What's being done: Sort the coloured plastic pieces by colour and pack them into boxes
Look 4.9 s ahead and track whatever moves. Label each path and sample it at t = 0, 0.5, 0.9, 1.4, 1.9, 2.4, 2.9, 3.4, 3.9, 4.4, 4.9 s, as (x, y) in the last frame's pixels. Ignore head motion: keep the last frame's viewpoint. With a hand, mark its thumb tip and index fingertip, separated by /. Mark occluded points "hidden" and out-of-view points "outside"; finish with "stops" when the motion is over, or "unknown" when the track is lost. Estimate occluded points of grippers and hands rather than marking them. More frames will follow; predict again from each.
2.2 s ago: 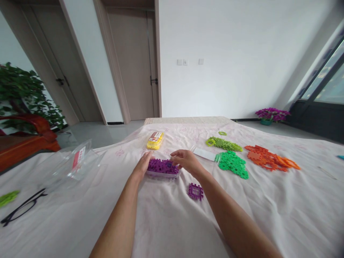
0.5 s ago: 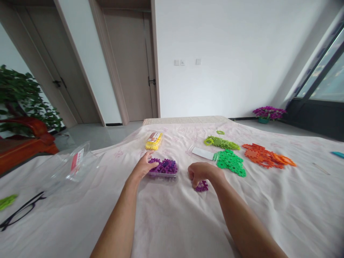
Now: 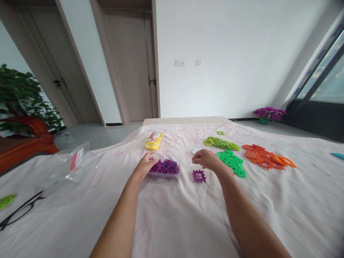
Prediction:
purple square plastic piece: (199, 176) (200, 177) (178, 152) hidden hidden hidden hidden hidden hidden hidden hidden
clear box of purple pieces: (164, 170) (164, 170) (164, 170) (164, 170) (164, 170) (164, 170) (164, 170) (169, 169) (177, 176) (177, 177) (179, 180)
clear lid with red and white label: (195, 150) (195, 150) (195, 150) (195, 150) (202, 152) (203, 150) (211, 151) (182, 151) (177, 167) (178, 167) (180, 172)
left hand: (159, 159)/(155, 152) (156, 157)/(156, 152) (153, 154)/(155, 153) (168, 162)/(167, 153) (158, 155)/(158, 151) (157, 156)/(153, 153) (156, 157)/(153, 153) (156, 154)/(157, 153) (167, 158)/(166, 152) (162, 165)/(159, 169) (163, 165)/(161, 169)
right hand: (196, 163)/(194, 163) (202, 176)/(199, 171) (183, 155)/(180, 150) (196, 154)/(194, 150) (202, 161)/(203, 159) (205, 156)/(204, 153) (208, 154)/(206, 150) (191, 146)/(189, 149) (182, 156)/(181, 159) (183, 157)/(184, 163) (188, 157)/(187, 164)

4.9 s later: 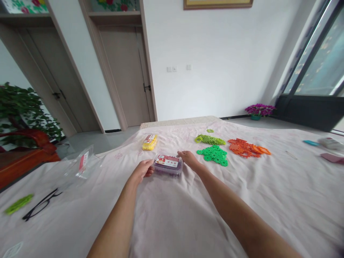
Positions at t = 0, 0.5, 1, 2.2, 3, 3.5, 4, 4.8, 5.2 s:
clear box of purple pieces: (168, 169) (168, 169) (167, 168) (164, 143) stops
clear lid with red and white label: (168, 162) (168, 161) (167, 161) (165, 139) stops
large clear labelled container: (81, 165) (81, 165) (81, 165) (81, 165) (81, 165) (81, 165) (83, 162) (82, 159) (98, 143)
left hand: (156, 160)/(155, 164) (154, 160)/(154, 162) (155, 161)/(154, 162) (162, 167)/(166, 165) (121, 155)/(120, 147) (88, 165)/(74, 160) (88, 167)/(75, 160) (85, 160)/(78, 156) (110, 151)/(106, 142)

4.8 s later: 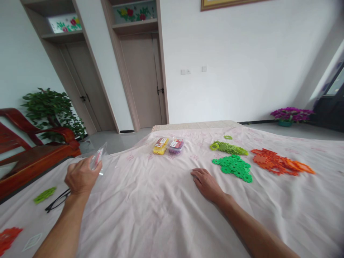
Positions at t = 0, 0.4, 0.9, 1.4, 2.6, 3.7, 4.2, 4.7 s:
large clear labelled container: (97, 159) (111, 146) (160, 152) (161, 162) stops
small clear plastic tub: hidden hidden hidden hidden (224, 186) (196, 175) (192, 169) (189, 166)
plain clear plastic lid: hidden hidden hidden hidden (232, 185) (212, 173) (210, 172) (211, 166)
left hand: (99, 161)/(94, 157) (122, 154)/(118, 146) (162, 168)/(161, 159) (110, 170)/(103, 159) (205, 180)/(214, 176) (197, 180)/(191, 165) (193, 173)/(186, 163) (191, 171)/(182, 160)
right hand: (195, 178)/(190, 175) (195, 178)/(190, 175) (195, 178)/(190, 175) (196, 178)/(191, 176) (227, 161)/(215, 163) (219, 163)/(217, 163) (220, 162)/(216, 164) (222, 162)/(224, 159)

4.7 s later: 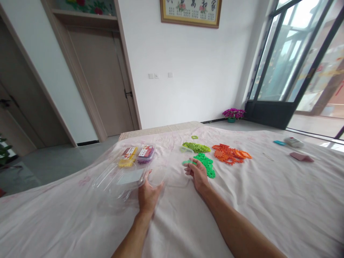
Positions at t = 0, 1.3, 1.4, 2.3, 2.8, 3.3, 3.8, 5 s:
small clear plastic tub: (157, 176) (157, 178) (156, 178) (174, 176) stops
plain clear plastic lid: (179, 171) (239, 163) stops
green plastic gear pieces: hidden hidden hidden (206, 166) (178, 158) (172, 172) stops
left hand: (161, 180)/(150, 170) (148, 177)/(147, 167) (147, 176)/(146, 166) (173, 185)/(173, 179) (171, 183)/(174, 181) stops
right hand: (189, 164)/(191, 160) (228, 161)/(225, 162) (223, 159)/(221, 161) (203, 166)/(205, 162) (178, 160)/(180, 159) (191, 164)/(192, 160) (190, 166)/(190, 163) (194, 172)/(196, 165)

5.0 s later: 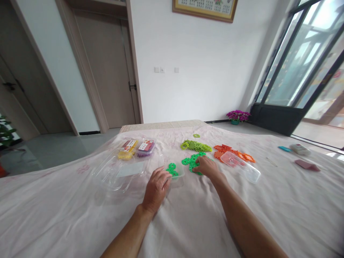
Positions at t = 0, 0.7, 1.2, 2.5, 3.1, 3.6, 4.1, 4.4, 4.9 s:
green plastic gear piece: hidden hidden hidden hidden (188, 162) (187, 161) (177, 159) hidden hidden
right hand: (194, 170)/(197, 164) (191, 159)/(193, 159) (190, 158)/(189, 156) (189, 154)/(187, 153) (191, 163)/(193, 161) (188, 163)/(190, 160) (179, 159)/(180, 159) (194, 156)/(195, 154) (195, 162)/(201, 159)

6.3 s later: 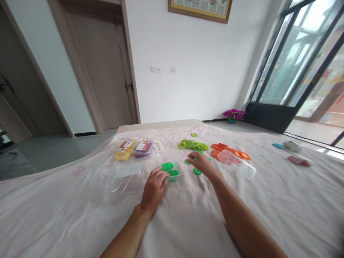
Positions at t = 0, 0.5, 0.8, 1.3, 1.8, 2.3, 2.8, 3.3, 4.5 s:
green plastic gear piece: hidden (209, 175) (209, 175) (197, 155) hidden hidden hidden hidden hidden
bunch of green plastic gears: hidden hidden hidden hidden hidden (198, 169) (193, 159) (177, 161) hidden
right hand: (188, 160)/(188, 159) (204, 173)/(205, 169) (206, 174)/(209, 171) (196, 163)/(201, 162) (193, 162)/(193, 158) (202, 178)/(195, 165) (195, 160)/(196, 164) (178, 158)/(176, 156) (198, 160)/(199, 159)

